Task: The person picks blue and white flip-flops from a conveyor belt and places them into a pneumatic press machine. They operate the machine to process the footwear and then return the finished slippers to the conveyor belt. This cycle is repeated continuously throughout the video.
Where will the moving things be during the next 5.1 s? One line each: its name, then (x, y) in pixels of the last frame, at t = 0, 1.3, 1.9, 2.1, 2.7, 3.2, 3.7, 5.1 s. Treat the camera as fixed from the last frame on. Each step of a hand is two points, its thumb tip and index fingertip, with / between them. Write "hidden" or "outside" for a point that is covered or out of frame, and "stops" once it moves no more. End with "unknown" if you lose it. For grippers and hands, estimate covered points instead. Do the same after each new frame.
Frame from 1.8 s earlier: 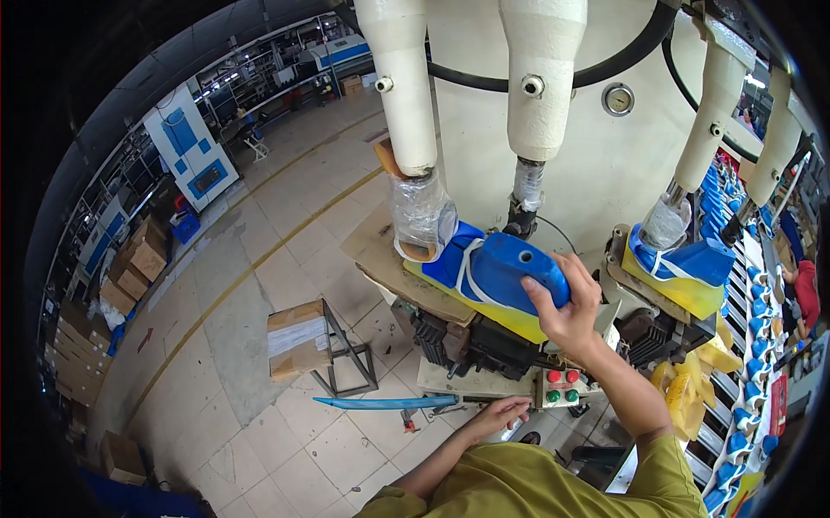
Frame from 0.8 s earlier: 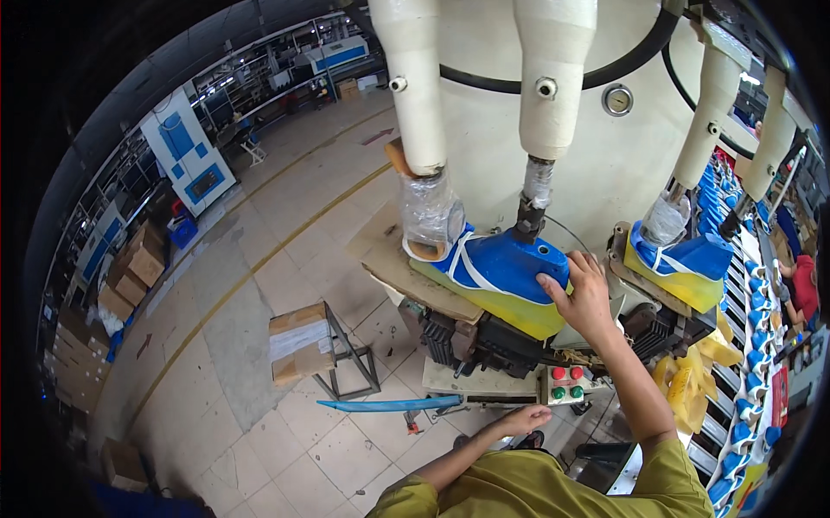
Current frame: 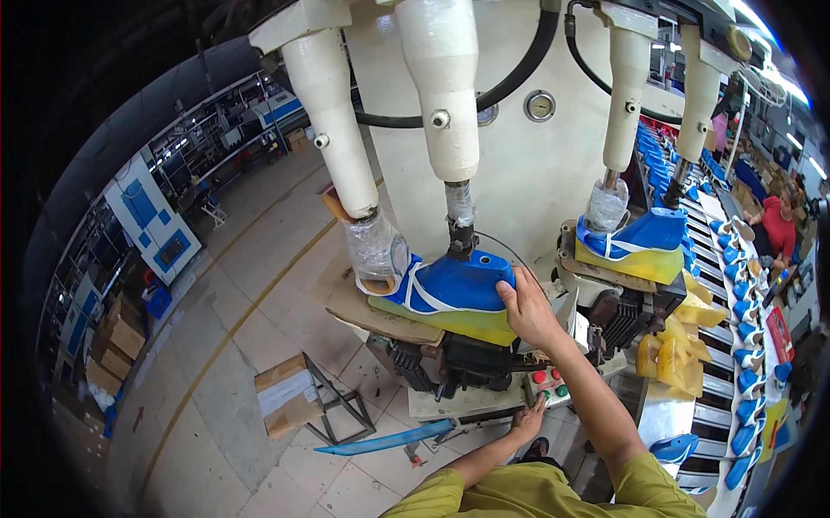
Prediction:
blue lasted sandal with white straps: (641, 234) (638, 233) (648, 270) (644, 305) (690, 374) (711, 414) (736, 478) (750, 451)
blue lasted sandal with white straps: (674, 448) (674, 448) (674, 448) (674, 448) (674, 448) (674, 448) (674, 448) (679, 408)
dark blue plastic toe cover: (590, 237) (590, 237) (612, 238) (620, 246) (718, 434) (655, 480) (674, 482) (765, 384)
left hand: (536, 417)/(542, 396) (667, 274)/(660, 258) (605, 261)/(635, 259) (626, 275)/(652, 286) (682, 349)/(699, 376) (715, 387)/(714, 414) (715, 431)/(708, 432) (695, 396)/(674, 420)
right hand: (501, 282)/(506, 272) (658, 229)/(664, 215) (655, 298)/(667, 282) (644, 236)/(652, 223) (723, 445)/(720, 450) (667, 481)/(667, 487) (721, 501)/(712, 506) (746, 407)/(756, 393)

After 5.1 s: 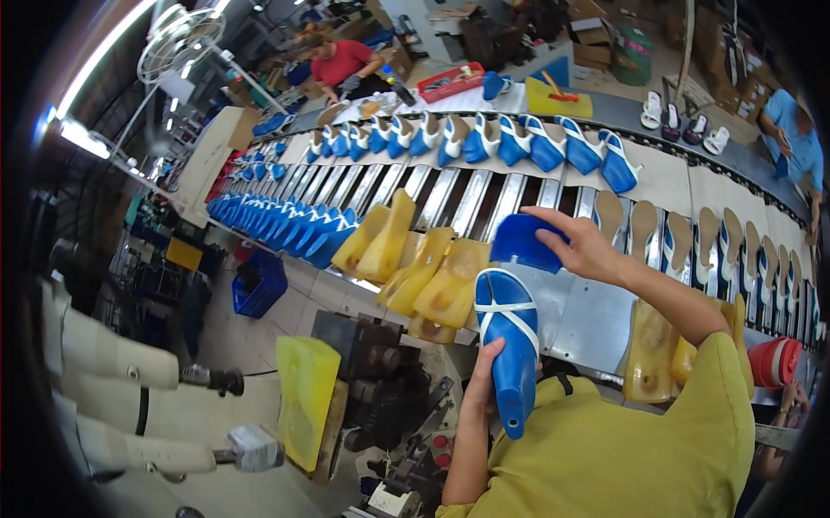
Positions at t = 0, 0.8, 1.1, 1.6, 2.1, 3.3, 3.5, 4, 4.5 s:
blue lasted sandal with white straps: (508, 343) (396, 411) (288, 399) (265, 405) (267, 413) (276, 378) (278, 372) stops
dark blue plastic toe cover: (525, 242) (299, 406) (263, 435) (280, 450) (285, 459) hidden hidden hidden hidden
left hand: (497, 338)/(522, 340) (368, 413)/(399, 349) (303, 403)/(304, 345) (328, 406)/(329, 371) (479, 405)/(467, 408) (493, 379)/(485, 373) (502, 388)/(505, 388) (547, 312)/(556, 328) (526, 318)/(542, 346)
right hand: (542, 236)/(527, 210) (477, 405)/(406, 327) (348, 367)/(305, 347) (284, 367)/(273, 356) (286, 367)/(275, 360) (297, 313)/(295, 310) (442, 316)/(437, 319) (566, 319)/(566, 321) (569, 221)/(600, 208)

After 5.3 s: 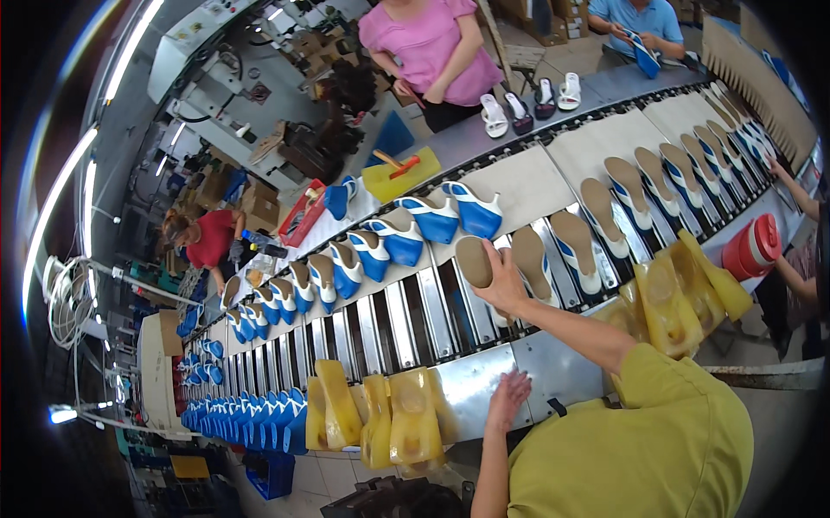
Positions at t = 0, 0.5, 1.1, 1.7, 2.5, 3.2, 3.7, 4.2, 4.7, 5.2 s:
blue lasted sandal with white straps: (482, 275) (460, 376) (475, 374) (472, 382) (474, 384) (504, 380) stops
blue lasted sandal with white straps: (532, 264) (532, 264) (543, 252) (525, 370) (543, 365) (539, 373) stops
left hand: (502, 374)/(517, 371) (459, 405)/(465, 389) (501, 405)/(475, 399) (526, 421)/(528, 412) (493, 410)/(462, 407) (537, 406)/(503, 400) outside outside outside unknown
right hand: (476, 287)/(489, 240) (512, 274)/(536, 246) (528, 254)/(542, 211) (534, 334)/(517, 347) (549, 343)/(550, 342) (521, 315)/(512, 298) outside unknown

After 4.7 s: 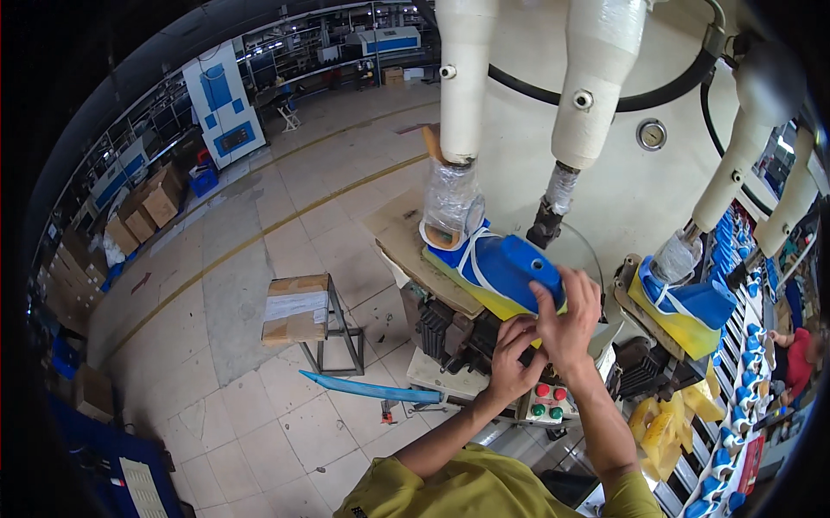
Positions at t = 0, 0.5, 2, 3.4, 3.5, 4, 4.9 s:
blue lasted sandal with white straps: (508, 269) (516, 275) (631, 448) outside outside outside hidden
blue lasted sandal with white straps: (625, 513) (625, 513) (625, 513) (613, 510) (615, 506) (635, 454) (589, 397)
dark blue plastic toe cover: (456, 247) (468, 271) (625, 476) (626, 478) (626, 478) (663, 464) (551, 299)
left hand: (543, 347)/(544, 328) (480, 318)/(510, 306) (667, 447)/(668, 458) (613, 504)/(595, 501) (615, 503)/(596, 499) (636, 440)/(621, 442) (541, 367)/(610, 379)
right hand: (538, 287)/(556, 269) (535, 277)/(557, 254) (645, 479)/(650, 483) outside (651, 496)/(655, 492) (661, 470)/(665, 468) (585, 496)/(654, 438)

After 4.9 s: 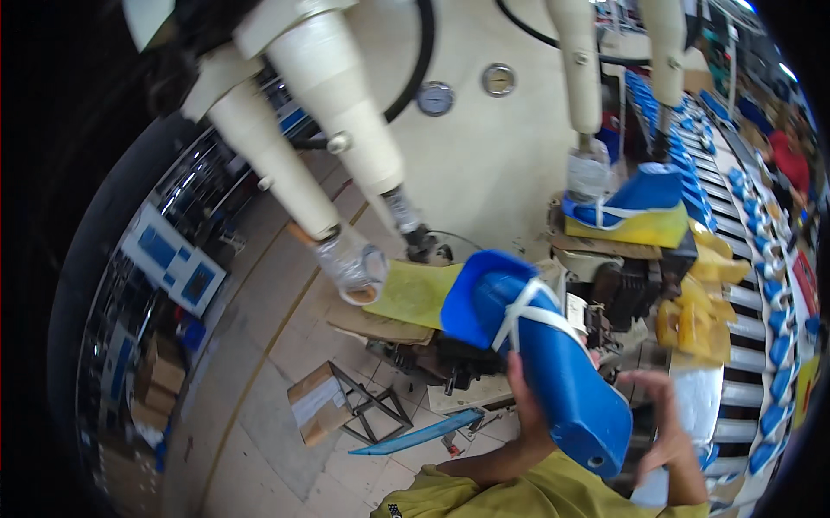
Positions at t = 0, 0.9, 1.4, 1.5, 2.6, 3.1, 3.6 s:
blue lasted sandal with white straps: (551, 363) (456, 285) (456, 287) (452, 282) (462, 283) (449, 281) (449, 281)
dark blue plastic toe cover: (477, 293) (406, 287) (399, 292) (397, 288) (402, 287) (392, 292) (392, 292)
left hand: (499, 356)/(573, 332) (341, 290)/(362, 280) (342, 300)/(367, 292) (341, 301)/(373, 294) (350, 296)/(365, 288) (334, 291)/(351, 283) (341, 290)/(352, 286)
right hand: (608, 452)/(645, 369) (475, 298)/(474, 261) (479, 296)/(476, 268) (477, 294)/(474, 265) (506, 280)/(514, 246) (535, 261)/(519, 246) (533, 258)/(517, 246)

